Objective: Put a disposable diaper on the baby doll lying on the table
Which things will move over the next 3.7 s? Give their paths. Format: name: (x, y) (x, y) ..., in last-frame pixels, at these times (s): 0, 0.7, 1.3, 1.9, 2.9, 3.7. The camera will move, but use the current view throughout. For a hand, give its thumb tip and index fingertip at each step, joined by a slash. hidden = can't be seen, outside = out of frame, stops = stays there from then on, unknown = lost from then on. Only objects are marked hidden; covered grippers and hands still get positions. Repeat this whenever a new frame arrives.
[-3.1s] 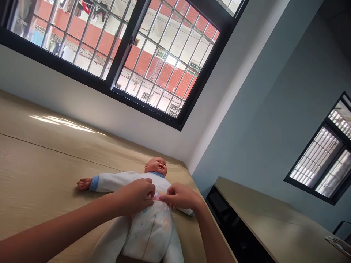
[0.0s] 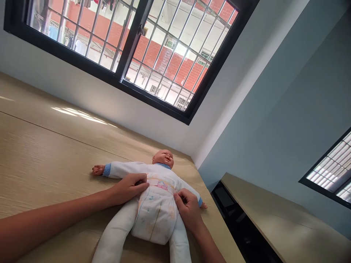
left hand: (148, 184)/(140, 188) (138, 199)/(140, 191) (148, 185)/(147, 193) (147, 185)/(147, 192) (160, 183)/(148, 186) (133, 178)/(139, 176)
right hand: (175, 192)/(177, 202) (177, 214)/(177, 207) (176, 206)/(174, 206) (174, 207)/(176, 206) (169, 190)/(172, 198) (173, 188)/(177, 198)

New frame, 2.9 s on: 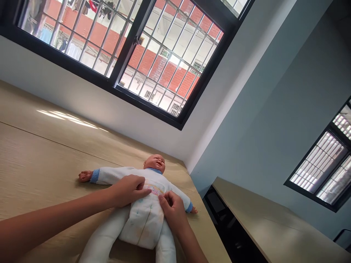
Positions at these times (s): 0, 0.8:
left hand: (150, 188)/(138, 191) (123, 183)/(129, 182)

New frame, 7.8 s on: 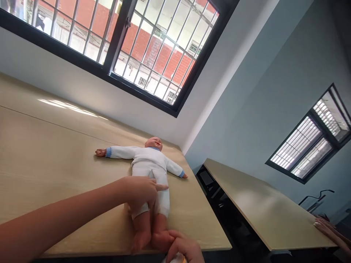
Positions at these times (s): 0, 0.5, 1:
white printed disposable diaper: (177, 259) (170, 235) (165, 214)
left hand: (134, 212)/(144, 216) (155, 220)/(154, 210) (165, 177)/(166, 170)

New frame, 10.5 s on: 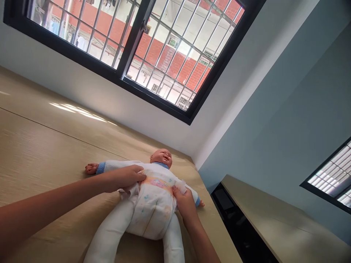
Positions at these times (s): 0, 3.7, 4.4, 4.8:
white printed disposable diaper: (153, 206) (151, 211) (148, 214) (147, 214)
left hand: (149, 179)/(144, 180) (175, 199)/(175, 206) (178, 208)/(175, 212) (176, 199)/(171, 202)

